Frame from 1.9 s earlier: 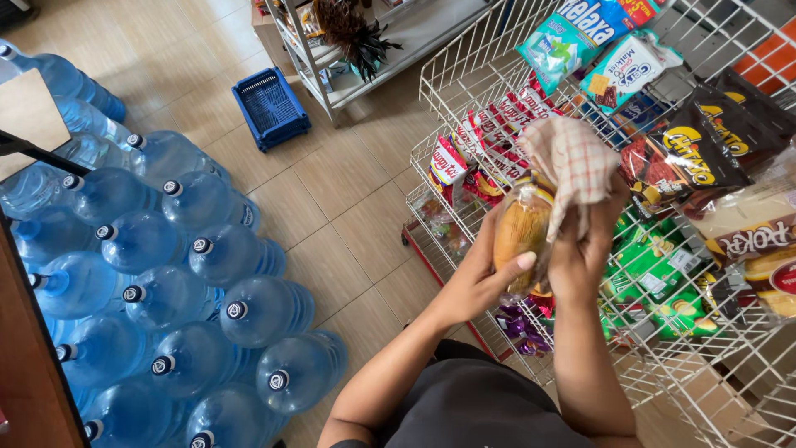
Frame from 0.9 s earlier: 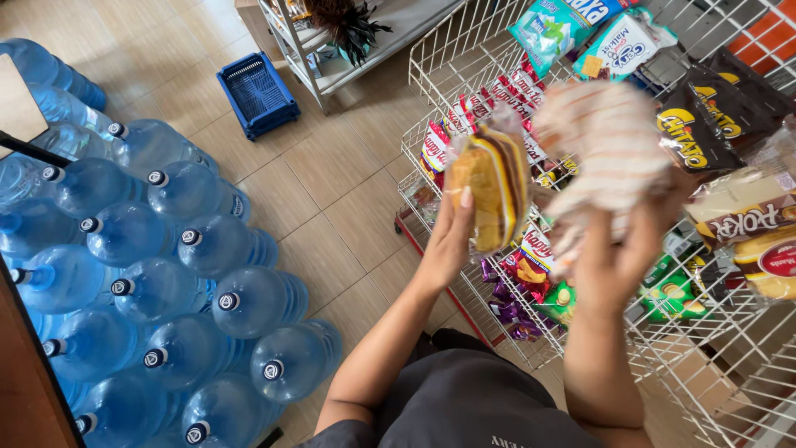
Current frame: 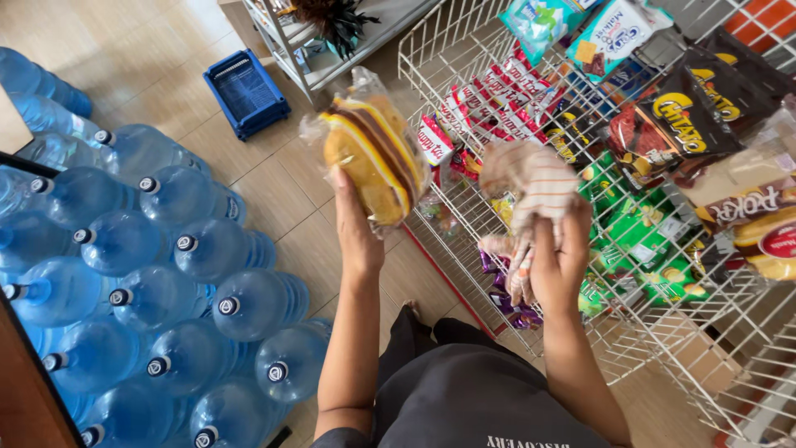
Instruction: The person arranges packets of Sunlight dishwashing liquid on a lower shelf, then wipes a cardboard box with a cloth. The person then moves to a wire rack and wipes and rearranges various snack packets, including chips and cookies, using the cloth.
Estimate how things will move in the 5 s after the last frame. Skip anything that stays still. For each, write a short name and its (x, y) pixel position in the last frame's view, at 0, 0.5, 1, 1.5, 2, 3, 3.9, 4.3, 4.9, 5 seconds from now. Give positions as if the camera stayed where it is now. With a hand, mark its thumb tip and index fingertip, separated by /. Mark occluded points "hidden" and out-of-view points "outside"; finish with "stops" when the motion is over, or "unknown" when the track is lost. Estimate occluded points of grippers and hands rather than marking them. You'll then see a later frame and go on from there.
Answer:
checkered cloth: (532, 193) (583, 203) (573, 233) (613, 204) (524, 240) (745, 333) (744, 338) (742, 332) (733, 329) (732, 328)
yellow bread packet with red label: (371, 156) (534, 195) (515, 220) (472, 201) (432, 159) outside (778, 266) stops
left hand: (342, 176)/(363, 144) (499, 223)/(500, 166) (497, 219)/(487, 174) (463, 201)/(453, 184) (422, 167)/(401, 145) outside (778, 245)/outside (701, 181)/outside (704, 206)/outside (669, 203)/(781, 171)
right hand: (538, 216)/(541, 193) (529, 245)/(577, 193) (538, 249)/(554, 213) (603, 220)/(628, 202) (530, 262)/(531, 228) (740, 361)/(791, 334) (736, 368)/(788, 334) (732, 353)/(779, 327) (733, 348)/(775, 323) (729, 348)/(773, 322)

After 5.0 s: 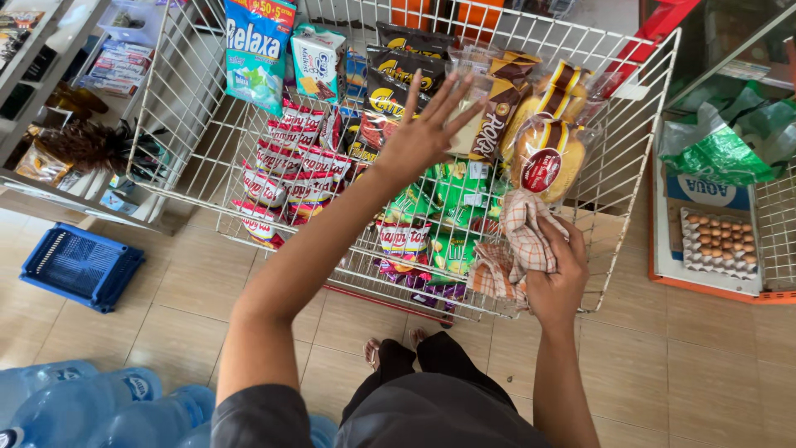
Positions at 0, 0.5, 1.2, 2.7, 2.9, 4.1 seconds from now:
checkered cloth: (525, 239) (519, 239) (536, 237) (381, 191) (304, 162) (214, 117)
left hand: (445, 163)/(483, 102) (390, 117)/(444, 93) (427, 161)/(433, 95) (286, 248)/(238, 206) (243, 232)/(213, 193) (210, 225)/(180, 179)
right hand: (534, 255)/(541, 218) (531, 257)/(534, 218) (544, 248)/(557, 216) (377, 202)/(422, 145) (294, 167)/(346, 122) (203, 153)/(210, 122)

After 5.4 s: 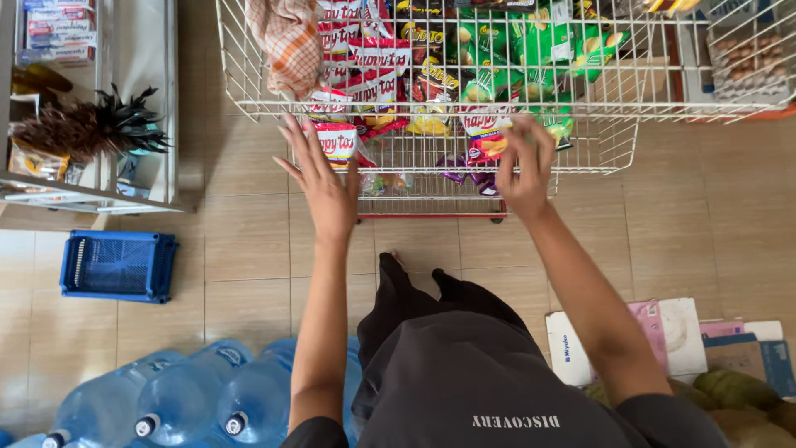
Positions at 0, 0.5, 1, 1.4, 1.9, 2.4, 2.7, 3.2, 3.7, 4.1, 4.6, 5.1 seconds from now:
black Chitato chips packet: (433, 77) (433, 77) (433, 77) (433, 77) (433, 77) (433, 77) (433, 77) (433, 77) (433, 77) (443, 101) (441, 110) (434, 128)
black Chitato chips packet: (423, 37) (423, 37) (423, 37) (423, 37) (423, 37) (423, 37) (423, 37) (423, 10) (416, 42) (422, 49) (446, 76) (479, 115)
black Chitato chips packet: (420, 7) (420, 7) (420, 7) (420, 7) (420, 7) (420, 7) (420, 7) (420, 7) (409, 28) (408, 31) (425, 46) (453, 77)
left hand: (357, 154)/(309, 120) (438, 177)/(419, 141) (445, 137)/(426, 104) (449, 136)/(430, 110) (451, 131)/(429, 104) (450, 130)/(415, 106) (448, 131)/(411, 106) (449, 136)/(415, 108) (449, 134)/(418, 107) (447, 136)/(429, 109) (448, 139)/(441, 119) (429, 145)/(431, 129)
right hand: (509, 138)/(503, 125) (523, 166)/(532, 136) (470, 151)/(484, 120) (469, 154)/(484, 131) (472, 151)/(482, 131) (467, 146)/(473, 122) (434, 77)/(446, 41) (425, 2)/outside (413, 55)/(426, 20) (426, 61)/(424, 37) (469, 69)/(452, 63) (508, 113)/(493, 100)

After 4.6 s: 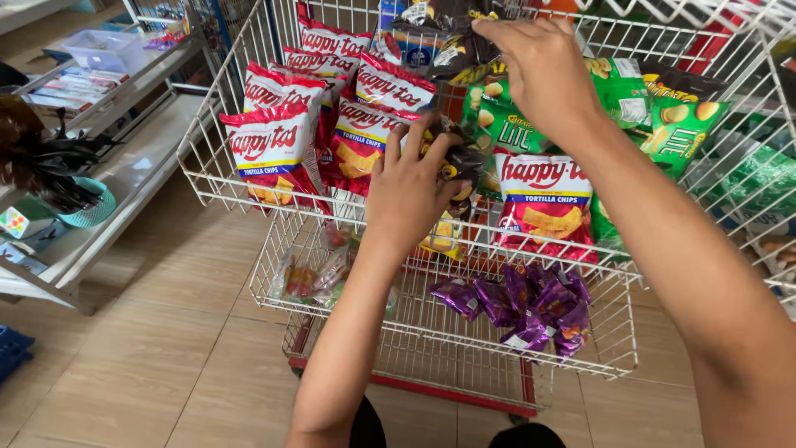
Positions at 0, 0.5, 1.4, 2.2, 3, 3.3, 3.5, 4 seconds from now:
black Chitato chips packet: (450, 162) (438, 155) hidden outside outside outside outside hidden
black Chitato chips packet: (466, 56) (527, 102) hidden outside stops
black Chitato chips packet: (438, 17) (480, 50) outside hidden hidden outside stops
left hand: (459, 186)/(451, 139) (422, 166)/(430, 132) unknown
right hand: (506, 54)/(479, 29) (585, 108)/(558, 69) unknown

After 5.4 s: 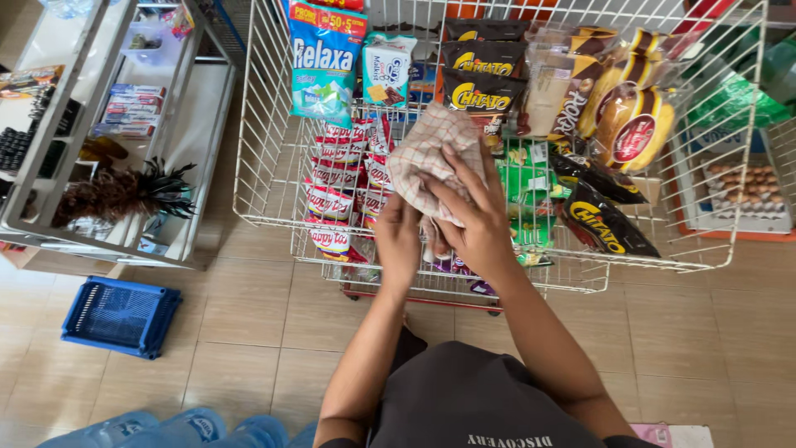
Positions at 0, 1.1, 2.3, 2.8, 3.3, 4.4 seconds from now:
checkered cloth: (433, 162) (530, 206) (592, 211) (789, 258) (778, 285) (354, 303)
black Chitato chips packet: hidden (436, 134) (478, 139) stops
black Chitato chips packet: (604, 225) (604, 225) (604, 225) (604, 225) (605, 221) (368, 336)
left hand: (412, 194)/(421, 182) (396, 115)/(409, 115) (491, 181)/(518, 128) (532, 203)/(557, 140) (601, 190)/(593, 179) (344, 368)/(343, 370)
right hand: (441, 211)/(435, 188) (524, 248)/(532, 224) (573, 246)/(589, 227) (747, 281)/(772, 274) (745, 315)/(771, 307) (363, 340)/(357, 311)

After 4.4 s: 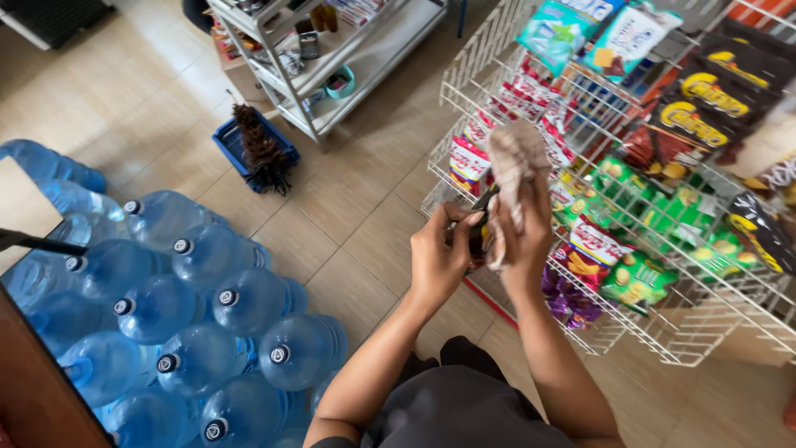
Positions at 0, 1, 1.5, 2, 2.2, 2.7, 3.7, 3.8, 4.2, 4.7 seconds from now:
checkered cloth: (516, 168) (376, 218) (401, 199) (452, 224) (435, 227) (538, 212) (483, 271) (464, 276) (435, 310) (439, 312)
black Chitato chips packet: (480, 224) (379, 236) (359, 230) (410, 207) (398, 191) (463, 225) (411, 314) stops
left hand: (469, 215)/(465, 219) (326, 228)/(329, 234) (277, 252)/(287, 258) (337, 215)/(334, 200) (387, 216)/(388, 189) (480, 217)/(489, 190) (370, 287)/(375, 280) (371, 311)/(375, 304) (405, 346)/(397, 342) (416, 323)/(408, 305)
right hand: (495, 207)/(506, 181) (389, 251)/(386, 230) (416, 205)/(418, 187) (435, 245)/(438, 209) (439, 274)/(436, 247) (529, 259)/(543, 232) (500, 269)/(502, 257) (478, 276)/(479, 266) (438, 301)/(440, 292) (441, 303)/(443, 295)

